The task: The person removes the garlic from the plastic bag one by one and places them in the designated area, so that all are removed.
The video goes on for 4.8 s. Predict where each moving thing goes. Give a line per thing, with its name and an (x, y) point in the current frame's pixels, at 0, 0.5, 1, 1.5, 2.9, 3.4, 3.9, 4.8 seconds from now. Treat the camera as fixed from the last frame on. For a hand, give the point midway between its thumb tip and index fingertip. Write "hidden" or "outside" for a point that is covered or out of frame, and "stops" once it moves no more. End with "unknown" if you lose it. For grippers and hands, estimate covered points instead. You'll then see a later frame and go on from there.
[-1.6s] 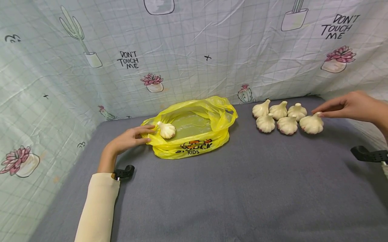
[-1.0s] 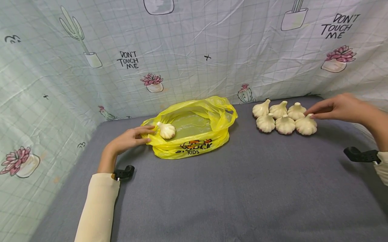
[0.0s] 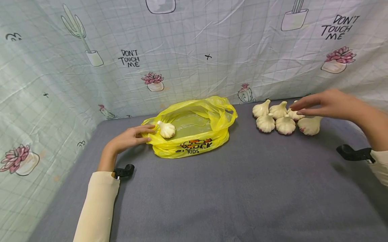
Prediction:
white garlic bulb: (167, 130) (167, 130) (167, 130) (167, 130) (168, 129) (167, 128) (177, 125) (192, 124)
right hand: (295, 113) (269, 120) (244, 127) (216, 127) (158, 123) (160, 122) (170, 120) (185, 120)

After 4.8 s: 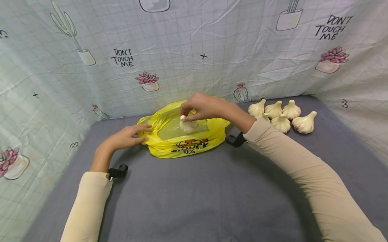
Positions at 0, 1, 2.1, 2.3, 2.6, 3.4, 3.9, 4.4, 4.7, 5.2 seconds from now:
white garlic bulb: (188, 124) (211, 127) (239, 135) (240, 135) (243, 136) (253, 136) (260, 137) (272, 136) (280, 136) (295, 141)
right hand: (181, 121) (204, 122) (235, 130) (236, 130) (240, 131) (251, 131) (258, 131) (272, 131) (281, 131) (295, 137)

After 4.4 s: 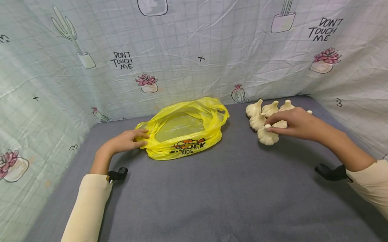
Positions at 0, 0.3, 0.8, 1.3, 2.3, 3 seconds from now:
white garlic bulb: (268, 135) (276, 135) (290, 140) (293, 140) (303, 140) (306, 138)
right hand: (267, 130) (276, 130) (290, 135) (295, 135) (305, 134) (309, 131)

